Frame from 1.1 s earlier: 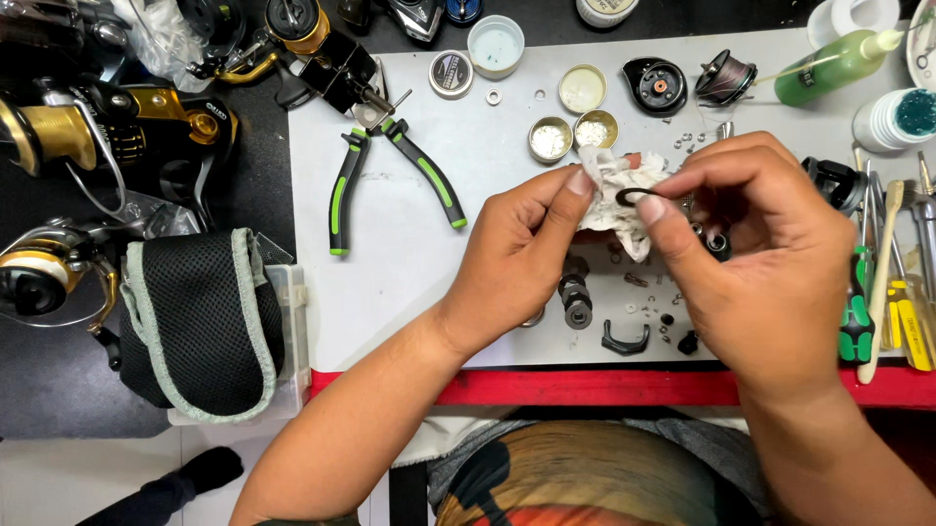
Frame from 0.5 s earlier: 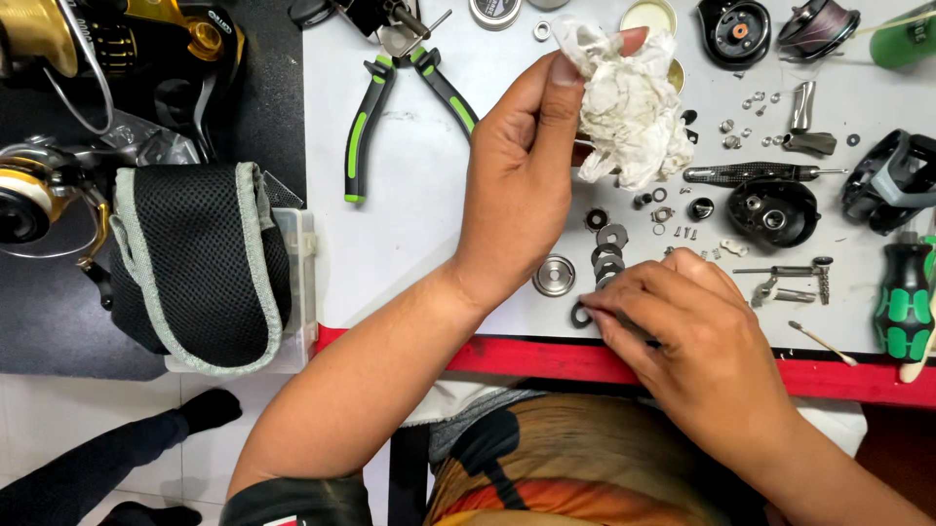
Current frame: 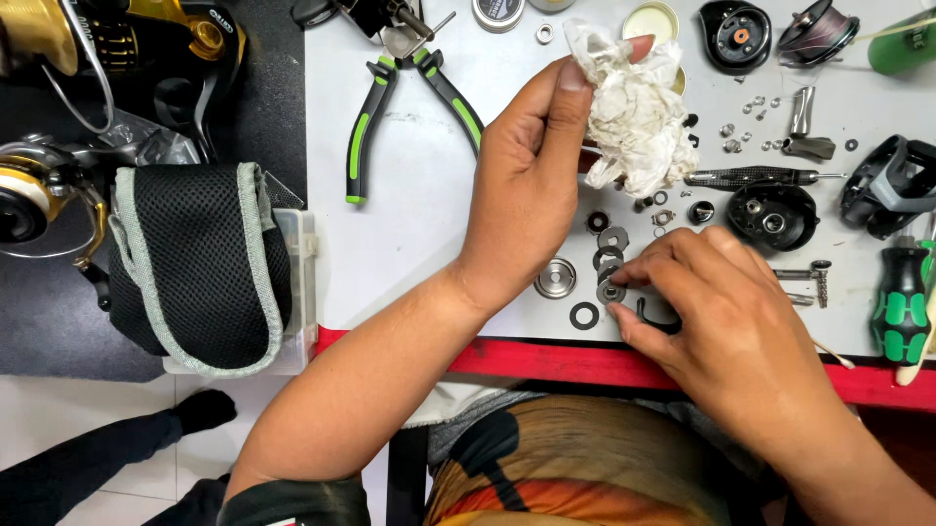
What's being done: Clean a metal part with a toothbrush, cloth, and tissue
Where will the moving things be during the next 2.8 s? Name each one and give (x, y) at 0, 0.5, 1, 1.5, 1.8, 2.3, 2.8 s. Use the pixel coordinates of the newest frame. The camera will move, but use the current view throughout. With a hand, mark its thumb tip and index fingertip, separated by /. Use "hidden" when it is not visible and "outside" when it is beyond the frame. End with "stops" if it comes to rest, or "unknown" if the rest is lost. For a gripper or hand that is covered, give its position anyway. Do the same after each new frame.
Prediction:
crumpled white tissue: (635, 114) (634, 113) (644, 108) (712, 139) (679, 168) (675, 166) (664, 155)
grey metal washer: (611, 291) (613, 296) (621, 308) hidden hidden hidden hidden
left hand: (583, 74)/(644, 43) (581, 72)/(637, 65) (594, 75)/(644, 44) (695, 164)/(724, 96) (672, 162)/(686, 134) (668, 148)/(668, 132) (659, 136)/(667, 122)
right hand: (610, 310)/(623, 281) (611, 313)/(628, 296) (634, 320)/(631, 309) (728, 150)/(764, 131) (722, 178)/(720, 137) (753, 180)/(759, 146) (722, 195)/(739, 156)

